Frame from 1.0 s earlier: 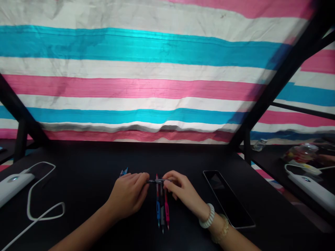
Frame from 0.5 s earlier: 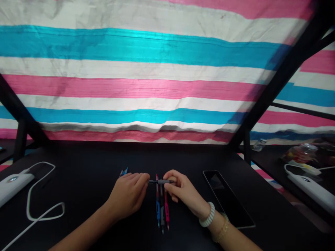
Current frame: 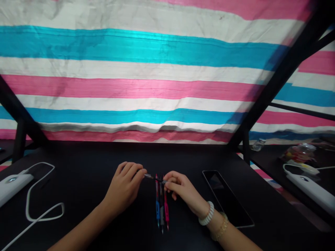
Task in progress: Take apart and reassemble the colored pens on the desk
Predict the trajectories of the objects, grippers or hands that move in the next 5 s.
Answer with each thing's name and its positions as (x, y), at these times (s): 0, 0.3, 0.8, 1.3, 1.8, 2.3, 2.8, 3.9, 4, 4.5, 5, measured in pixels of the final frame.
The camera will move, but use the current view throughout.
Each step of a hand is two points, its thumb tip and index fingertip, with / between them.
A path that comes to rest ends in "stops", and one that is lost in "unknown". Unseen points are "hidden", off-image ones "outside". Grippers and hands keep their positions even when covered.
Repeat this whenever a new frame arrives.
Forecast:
left hand: (140, 175)/(148, 173) (141, 174)/(145, 173) (143, 174)/(145, 173) (145, 176)/(142, 169) (145, 176)/(142, 171) (149, 181)/(145, 176) (147, 178)/(143, 175) (146, 179)/(145, 176) (146, 179)/(146, 177) (145, 181)/(147, 181) (146, 176)/(142, 171)
right hand: (165, 184)/(164, 181) (171, 183)/(168, 179) (171, 181)/(169, 178) (175, 175)/(174, 173) (173, 177)/(172, 175) (167, 180)/(167, 178) (167, 177)/(166, 173) (167, 179)/(168, 188) (167, 179)/(171, 192) (165, 177)/(174, 192) (163, 184)/(164, 189)

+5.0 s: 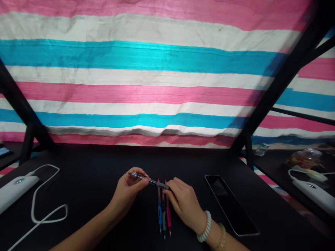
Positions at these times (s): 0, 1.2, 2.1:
gray and clear pen: (151, 181) (147, 180) (131, 177)
left hand: (149, 180)/(145, 175) (147, 178)/(141, 161) (134, 163)/(129, 151)
right hand: (166, 189)/(166, 194) (160, 198)/(158, 191) (166, 189)/(163, 192)

